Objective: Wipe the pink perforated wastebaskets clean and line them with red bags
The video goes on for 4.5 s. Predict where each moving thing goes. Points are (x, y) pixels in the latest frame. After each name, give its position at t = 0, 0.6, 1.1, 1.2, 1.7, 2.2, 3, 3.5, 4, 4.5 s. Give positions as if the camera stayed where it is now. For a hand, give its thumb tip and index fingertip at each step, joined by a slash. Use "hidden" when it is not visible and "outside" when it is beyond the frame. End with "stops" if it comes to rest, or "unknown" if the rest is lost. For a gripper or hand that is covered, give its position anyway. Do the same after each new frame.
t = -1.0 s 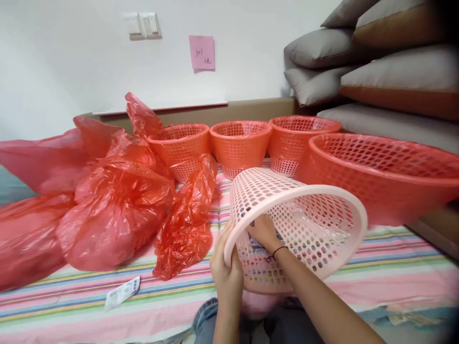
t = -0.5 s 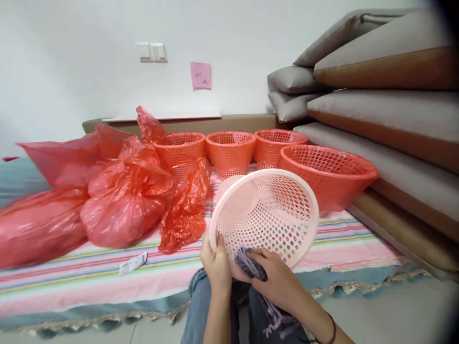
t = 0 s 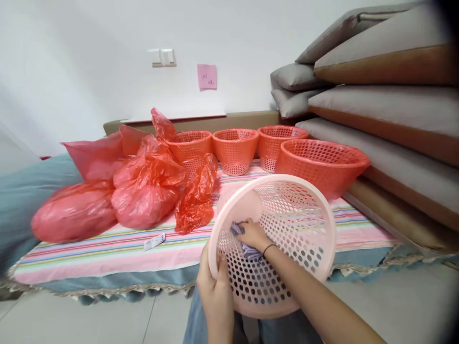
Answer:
pale pink perforated wastebasket: (271, 242) (286, 245) (279, 238) (279, 235) (275, 232) (272, 234) (270, 236) (261, 227) (272, 234) (280, 239)
purple-grey cleaning cloth: (245, 242) (251, 259) (247, 246) (247, 244) (249, 241) (251, 240) (251, 239) (271, 279) (247, 230) (252, 249)
left hand: (225, 250)/(219, 238) (232, 258)/(231, 241) (227, 251)/(221, 241) (228, 250)/(221, 240) (228, 244)/(216, 237) (227, 247)/(213, 242) (225, 245)/(212, 237) (222, 245)/(208, 236) (227, 249)/(217, 240) (228, 252)/(221, 245)
right hand: (239, 232)/(239, 224) (240, 238)/(240, 230) (240, 239)/(242, 232) (240, 239)/(242, 232) (243, 237)/(243, 231) (244, 235)/(245, 230) (244, 237)/(244, 229) (267, 273)/(252, 256) (242, 228)/(241, 215) (248, 244)/(246, 239)

